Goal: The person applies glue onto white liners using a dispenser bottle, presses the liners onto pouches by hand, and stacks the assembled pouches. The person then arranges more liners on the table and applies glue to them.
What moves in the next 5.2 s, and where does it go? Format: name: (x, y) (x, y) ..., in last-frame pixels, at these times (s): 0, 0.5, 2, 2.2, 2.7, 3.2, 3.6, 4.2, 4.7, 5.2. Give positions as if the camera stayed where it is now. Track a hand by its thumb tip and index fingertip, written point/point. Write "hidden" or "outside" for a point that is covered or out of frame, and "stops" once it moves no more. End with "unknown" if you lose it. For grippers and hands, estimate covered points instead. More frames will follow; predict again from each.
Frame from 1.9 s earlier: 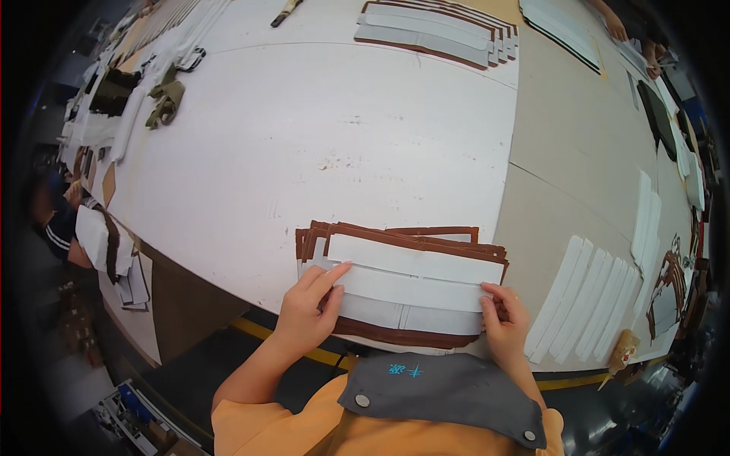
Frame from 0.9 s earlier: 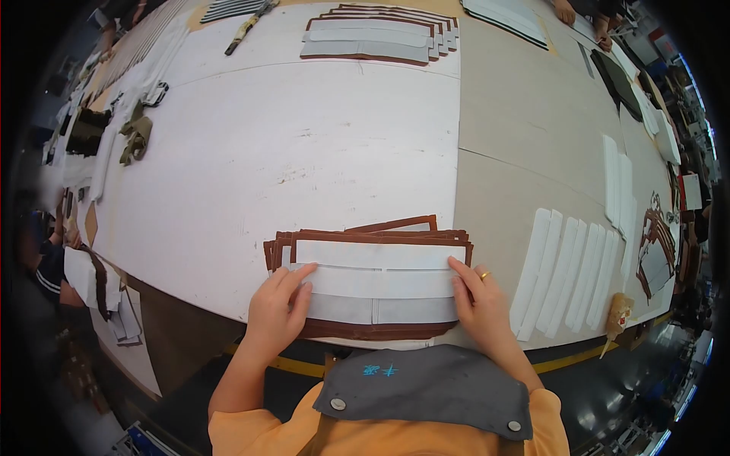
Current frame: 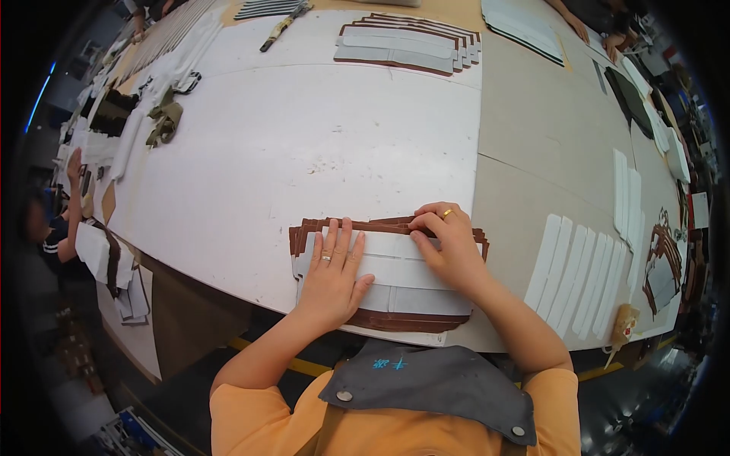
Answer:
white slotted liner: (394, 258) (386, 260) (390, 50) stops
brown-edged gray pouch: (391, 276) (386, 277) (386, 56) stops
white slotted liner: (549, 271) (549, 271) (549, 271) (549, 271) (549, 271) (539, 286) (545, 257) (441, 253) (389, 264) (386, 261)
left hand: (367, 275)/(358, 232) (326, 248)/(304, 210) (333, 38)/(323, 26) (334, 37)/(322, 26) (322, 101)/(321, 90) (355, 217)/(362, 197) (342, 270)/(351, 254) (352, 267)/(351, 249) (312, 283)/(293, 266) (312, 272)/(317, 252)
right hand: (421, 236)/(418, 225) (421, 236)/(423, 233) (447, 49)/(453, 53) (446, 48)/(452, 46) (558, 194)/(561, 198) (543, 238)/(548, 241) (592, 218)/(596, 211) (521, 263)/(528, 240) (466, 302)/(488, 277) (450, 306)/(450, 282)

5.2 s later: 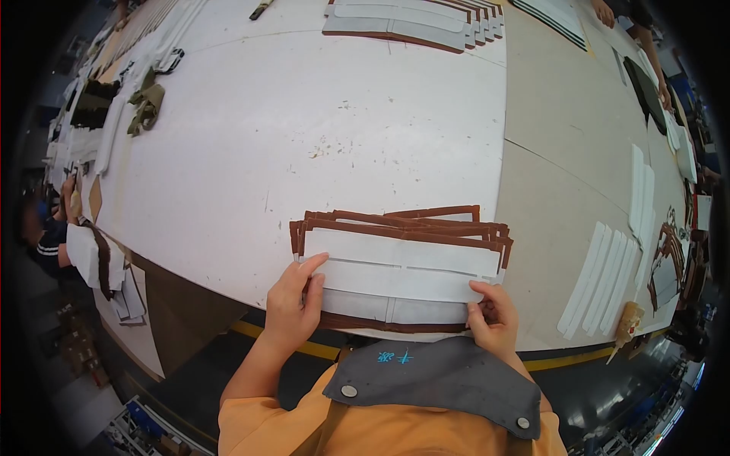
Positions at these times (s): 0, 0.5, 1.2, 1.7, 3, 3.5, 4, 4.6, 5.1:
white slotted liner: (405, 266) (398, 268) (403, 265) (403, 266) (396, 267) (397, 256) (389, 49) (391, 14) (393, 15)
brown-edged gray pouch: (394, 300) (394, 300) (394, 300) (394, 300) (393, 288) (394, 274) (384, 63) (387, 25) (389, 26)
left hand: (319, 276)/(324, 255) (319, 276)/(325, 252) (320, 274)/(328, 253) (327, 274)/(334, 254) (343, 278)/(316, 235) (308, 243)/(287, 201) (297, 47)/(277, 27) (320, 11)/(315, 1) (319, 13)/(320, 10)
right hand: (469, 308)/(471, 284) (470, 308)/(467, 282) (479, 294)/(480, 270) (493, 273)/(495, 250) (420, 242)/(421, 238) (436, 241)/(439, 233) (475, 58)/(475, 58) (458, 17)/(471, 11) (466, 13)/(468, 15)

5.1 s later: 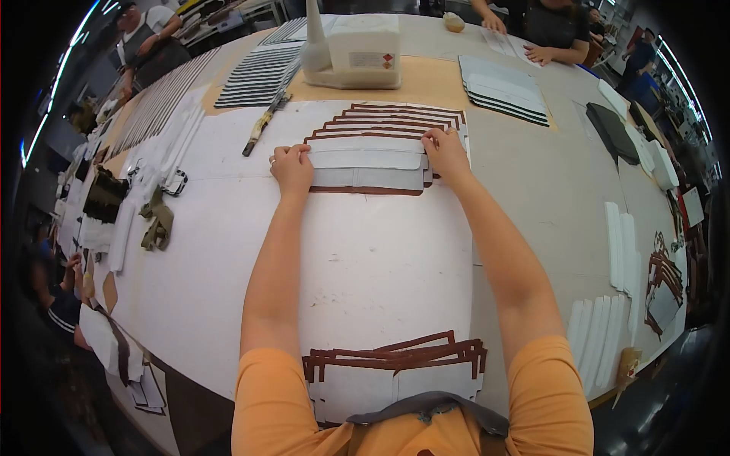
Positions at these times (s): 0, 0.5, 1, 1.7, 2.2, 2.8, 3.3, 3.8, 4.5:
white slotted liner: (578, 335) (563, 350) (575, 325) (443, 337) (406, 377) (399, 375) stops
left hand: (302, 152)/(303, 149) (298, 171)/(302, 159) (362, 312)/(368, 295) (341, 381)/(337, 364) (340, 405)/(337, 400) (337, 400)/(339, 386) (337, 399)/(339, 383) (340, 400)/(342, 384) (358, 402)/(363, 388)
right hand: (431, 138)/(433, 137) (581, 307)/(583, 306) (587, 304)/(588, 300) (511, 397)/(524, 371) (468, 399)/(480, 382) (461, 392)/(459, 383) (461, 391)/(457, 381) (463, 390)/(461, 374) (446, 393)/(446, 371)

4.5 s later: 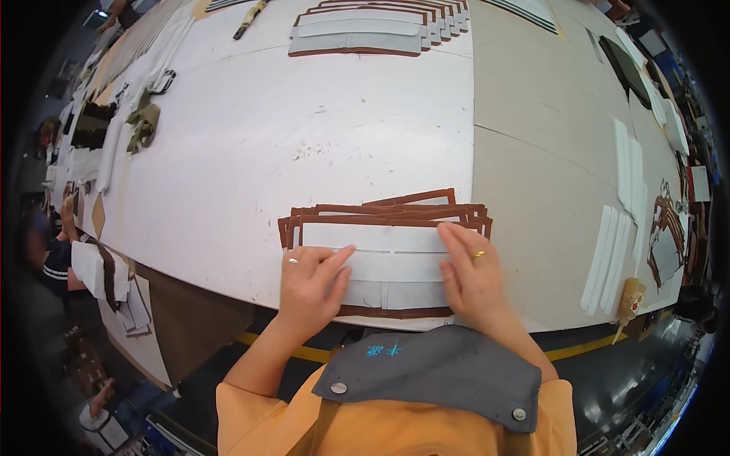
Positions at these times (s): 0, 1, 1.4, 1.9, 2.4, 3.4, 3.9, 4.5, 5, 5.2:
white slotted liner: (389, 251) (387, 250) (384, 252) (372, 251) (383, 246) (390, 248) (381, 245) (351, 42) (351, 34) (353, 33)
brown-edged gray pouch: (386, 270) (384, 271) (383, 273) (370, 269) (380, 264) (388, 266) (379, 264) (348, 54) (349, 45) (350, 45)
left hand: (342, 268)/(348, 246) (356, 264)/(356, 253) (322, 250)/(305, 216) (301, 240)/(286, 207) (298, 222)/(292, 201) (309, 233)/(294, 202) (301, 225)/(285, 192) (274, 30)/(264, 17) (290, 23)/(280, 12) (290, 22)/(281, 11)
right hand: (447, 262)/(447, 228) (408, 229)/(405, 221) (409, 228)/(408, 227) (413, 228)/(411, 218) (380, 277)/(381, 227) (450, 271)/(468, 228) (446, 245)/(443, 217) (428, 32)/(430, 34) (413, 24)/(426, 14) (413, 25)/(422, 14)

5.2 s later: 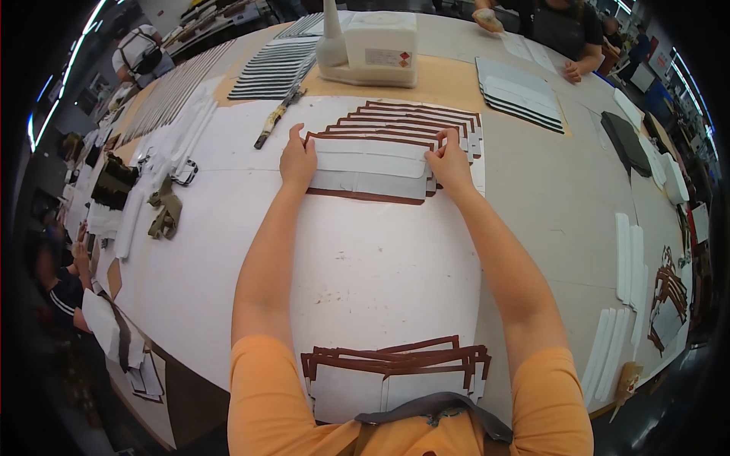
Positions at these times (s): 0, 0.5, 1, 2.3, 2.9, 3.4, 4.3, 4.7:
white slotted liner: (598, 353) (598, 353) (588, 362) (401, 383) (391, 387) stops
left hand: (310, 141)/(301, 127) (346, 163)/(343, 153) (394, 212)/(399, 196) (313, 397)/(293, 394) (318, 395)/(326, 384) stops
right hand: (429, 155)/(437, 141) (446, 158)/(452, 156) (601, 326)/(603, 326) (478, 404)/(516, 381) (451, 409)/(450, 396) (447, 409)/(446, 396) (447, 409)/(453, 383) (457, 405)/(458, 387)

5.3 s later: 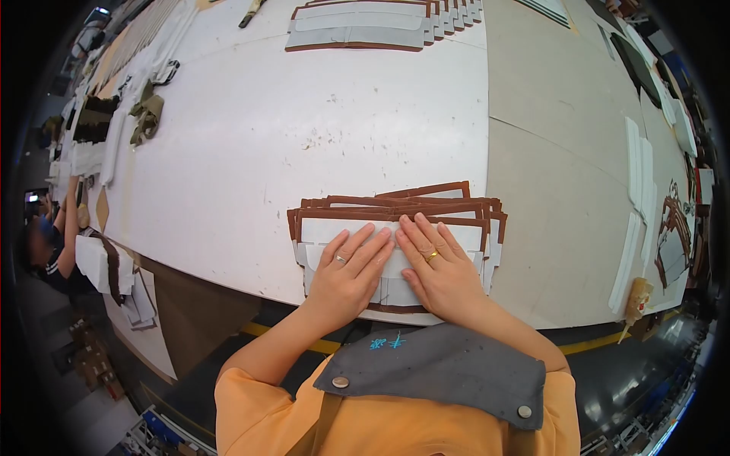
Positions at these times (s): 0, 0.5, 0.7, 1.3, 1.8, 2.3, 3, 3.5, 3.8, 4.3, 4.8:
white slotted liner: (394, 249) (386, 248) (390, 248) (391, 250) (397, 256) (397, 259) (407, 261) (417, 261) (418, 259) (406, 250) (368, 61)
brown-edged gray pouch: (390, 266) (387, 266) (389, 266) (387, 267) (393, 271) (392, 275) (408, 277) (411, 275) (413, 275) (404, 266) (365, 76)
left hand: (373, 271)/(390, 243) (373, 276)/(407, 261) (368, 272)/(394, 256) (319, 235)/(303, 203) (314, 237)/(290, 200) (300, 249)/(300, 242) (333, 247)/(313, 206) (325, 230)/(316, 201) (328, 236)/(313, 203) (326, 239)/(303, 195) (287, 66)/(269, 44)
right hand: (408, 271)/(403, 232) (415, 231)/(411, 213) (409, 225)/(411, 216) (410, 225)/(410, 221) (429, 233)/(428, 227) (415, 234)/(414, 228) (438, 240)/(429, 222) (431, 282)/(444, 239) (489, 284)/(504, 249) (502, 244)/(505, 229) (462, 56)/(463, 53)

